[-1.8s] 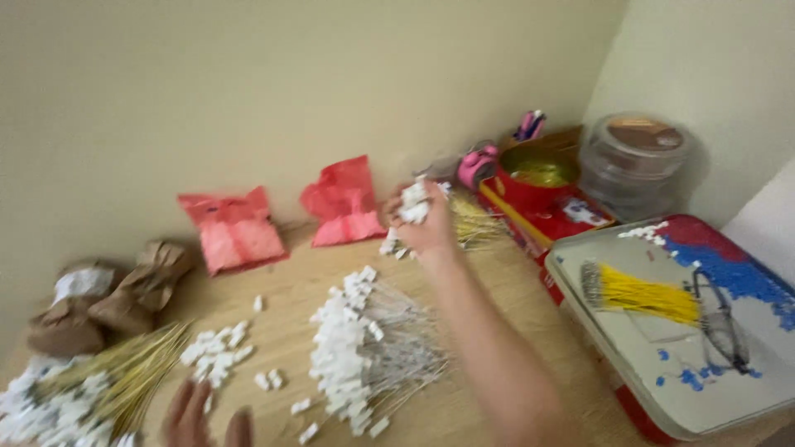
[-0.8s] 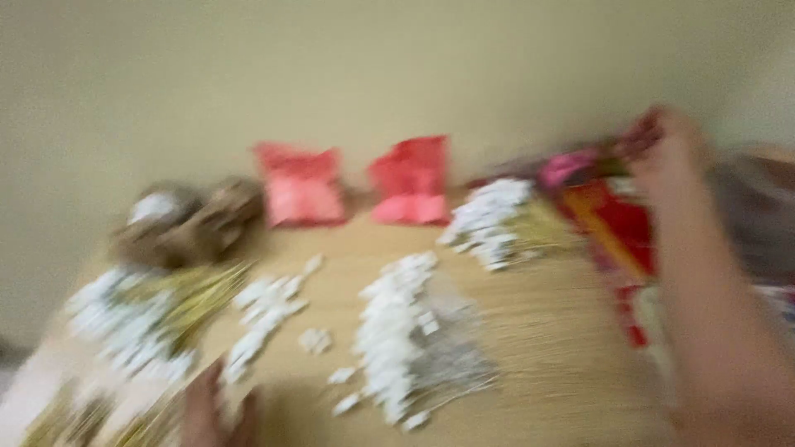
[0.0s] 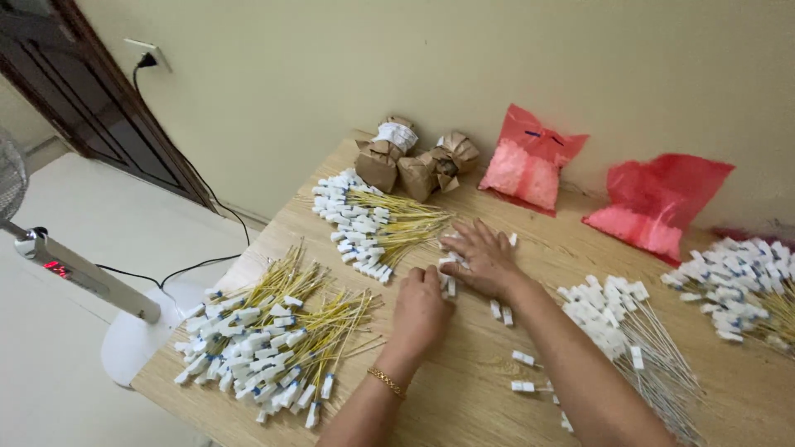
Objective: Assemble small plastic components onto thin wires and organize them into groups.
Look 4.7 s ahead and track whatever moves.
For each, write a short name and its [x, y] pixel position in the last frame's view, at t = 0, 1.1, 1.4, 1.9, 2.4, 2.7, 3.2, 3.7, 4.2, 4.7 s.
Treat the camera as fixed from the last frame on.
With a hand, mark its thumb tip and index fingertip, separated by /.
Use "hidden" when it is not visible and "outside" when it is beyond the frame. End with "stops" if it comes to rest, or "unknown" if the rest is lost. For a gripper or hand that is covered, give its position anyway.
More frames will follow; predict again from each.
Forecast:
handful of white plastic connectors: [452, 263] [456, 273] [447, 265] [463, 251] [497, 240] [605, 206] outside hidden hidden hidden
left hand: [449, 306]/[433, 272] [446, 281]/[444, 258] [446, 275]/[442, 254] [451, 273]/[448, 260] [448, 281]/[452, 265] [439, 275]/[439, 262] [414, 271]/[413, 264] [446, 275]/[441, 267] [456, 280]/[457, 272] [459, 282]/[459, 275]
right hand: [437, 267]/[441, 239] [451, 284]/[448, 262] [453, 274]/[457, 256] [458, 262]/[477, 251] [492, 247]/[498, 235] [629, 200]/[616, 197] outside outside [471, 316]/[480, 275] [475, 268]/[491, 268]

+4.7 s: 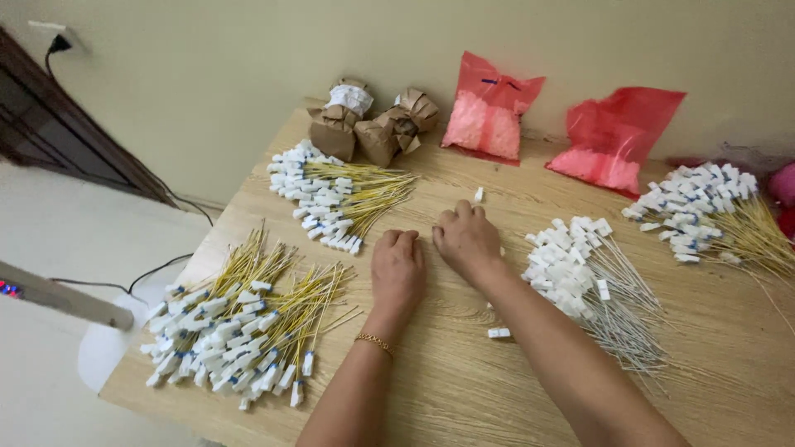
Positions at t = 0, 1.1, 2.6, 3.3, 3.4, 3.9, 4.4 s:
handful of white plastic connectors: [462, 238] outside hidden hidden hidden hidden hidden
handful of white plastic connectors: hidden [427, 250] [480, 244] [487, 216] [505, 220] outside hidden
left hand: [418, 243]/[417, 236] [387, 244]/[385, 234] [430, 251]/[428, 241] [432, 254]/[432, 245] [433, 256]/[432, 247] unknown
right hand: [434, 227]/[451, 225] outside [450, 250]/[458, 229] [480, 198]/[483, 215] [520, 174]/[512, 191] outside outside

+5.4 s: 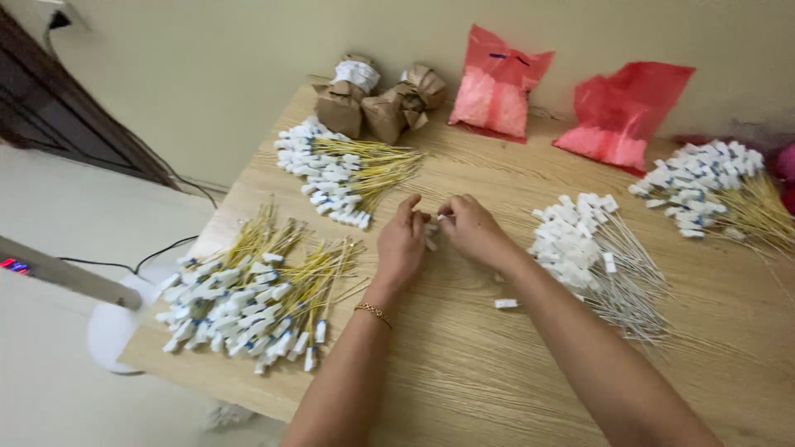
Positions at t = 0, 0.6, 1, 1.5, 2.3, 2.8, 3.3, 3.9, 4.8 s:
handful of white plastic connectors: [432, 231] [391, 223] [375, 228] [397, 223] outside outside hidden hidden hidden
white wire with connector: [506, 303] [506, 303] [506, 303] [506, 303] [506, 303] [509, 304] [512, 306] [518, 308] [467, 301]
left hand: [420, 219]/[420, 197] [379, 271]/[376, 235] [381, 302]/[375, 265] [405, 306]/[398, 274] unknown
right hand: [442, 224]/[444, 216] [375, 239]/[383, 208] [375, 234]/[375, 210] [393, 224]/[402, 222] outside outside unknown

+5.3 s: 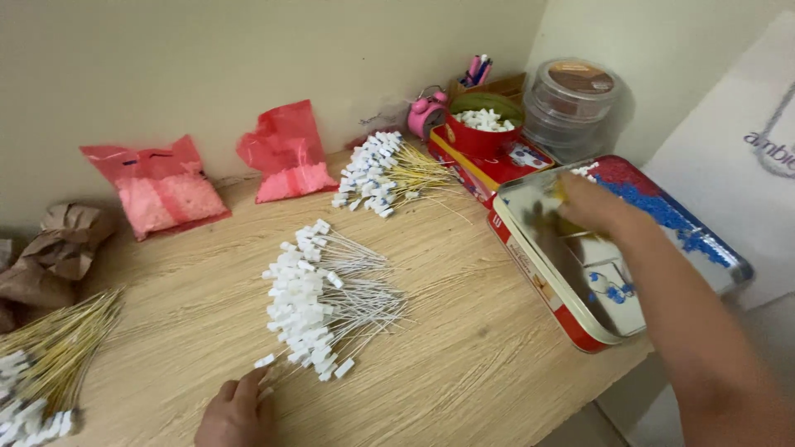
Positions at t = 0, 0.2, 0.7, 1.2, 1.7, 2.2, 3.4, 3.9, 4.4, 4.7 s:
bundle of yellow wires: [571, 201] [571, 163] [387, 242] [413, 291] [423, 301] [439, 297] [348, 164] [332, 169] stops
few yellow wires: hidden hidden hidden hidden hidden hidden hidden hidden [391, 269] [340, 327]
white wire with connector: [268, 384] [267, 383] [258, 382] outside outside outside [255, 335] [250, 374] [260, 350] [246, 343]
left hand: [263, 402]/[264, 369] [264, 400]/[260, 371] [253, 391]/[254, 377] [172, 445]/[173, 422] outside outside/[261, 445] [273, 357]/[270, 341] [263, 394]/[272, 387] [273, 371]/[278, 361] [263, 358]/[275, 350]
right hand: [570, 211]/[565, 194] [568, 179]/[570, 151] [401, 238]/[404, 227] [405, 281]/[416, 260] [410, 277]/[423, 261] [423, 270]/[430, 253] [421, 285]/[421, 262] [442, 292]/[440, 286] [383, 286]/[379, 278] [325, 350]/[321, 345]

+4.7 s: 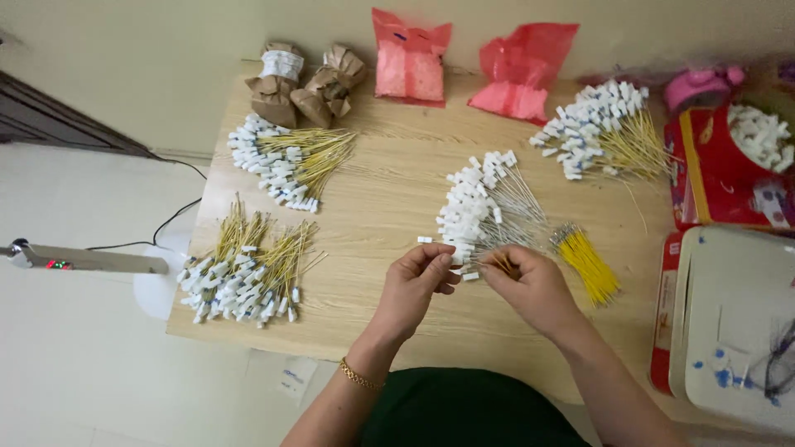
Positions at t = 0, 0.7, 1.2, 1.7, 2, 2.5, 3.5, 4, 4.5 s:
few yellow wires: [503, 264] [499, 259] [496, 272] [479, 297] [499, 291] [513, 270] [502, 274] [496, 278] [493, 280]
white wire with connector: [453, 260] [463, 260] [473, 270] [460, 296] [442, 302] stops
white wire with connector: [425, 240] [425, 240] [425, 240] [425, 240] [425, 240] [430, 241] [461, 270] [468, 276] [467, 279]
left hand: [448, 256]/[453, 250] [448, 255]/[457, 252] [453, 263]/[460, 260] [448, 294]/[452, 291] [441, 302]/[438, 298] [427, 253]/[425, 244] [448, 267]/[457, 253] [455, 270]/[459, 264] [457, 276]/[459, 272]
right hand: [486, 273]/[484, 267] [481, 265]/[481, 264] [485, 279]/[485, 272] [471, 302]/[481, 306] [491, 288]/[490, 290] [497, 273]/[494, 271] [480, 280]/[482, 273] [478, 281]/[478, 274] [478, 285]/[479, 285]

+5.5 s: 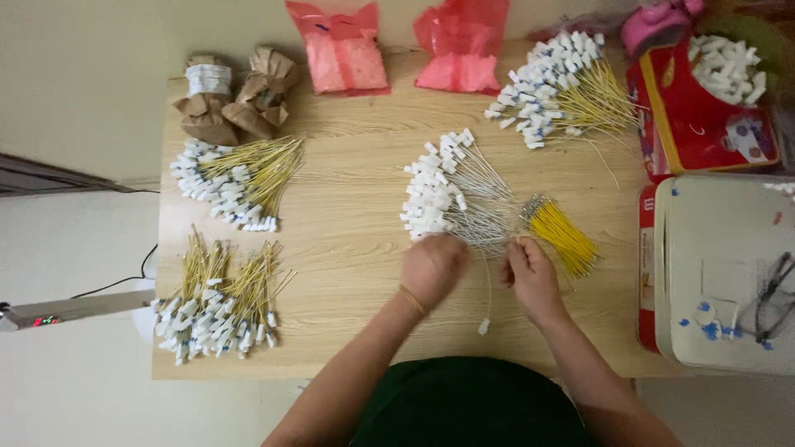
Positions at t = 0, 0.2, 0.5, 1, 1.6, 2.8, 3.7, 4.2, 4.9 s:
few yellow wires: [513, 258] [519, 284] [542, 264] [527, 251] [520, 252] [453, 266] [465, 277] [499, 258] [472, 264]
white wire with connector: [484, 327] [480, 311] [472, 312] [411, 312] hidden hidden hidden hidden hidden
white wire with connector: hidden hidden hidden hidden [458, 188] [436, 261] [427, 282] [396, 298] hidden
left hand: [461, 263]/[462, 257] [481, 309]/[477, 304] [469, 317]/[465, 314] [413, 316]/[413, 307] [463, 205]/[466, 204] [426, 262]/[432, 251] [427, 292]/[424, 287] [449, 278]/[449, 270] [443, 273]/[446, 260]
right hand: [512, 246]/[505, 253] [533, 237]/[525, 241] [560, 221]/[551, 222] [513, 245]/[512, 250] [507, 261]/[503, 258] [449, 273]/[445, 266] [461, 279]/[455, 276] [495, 259]/[496, 259] [466, 276]/[467, 263]

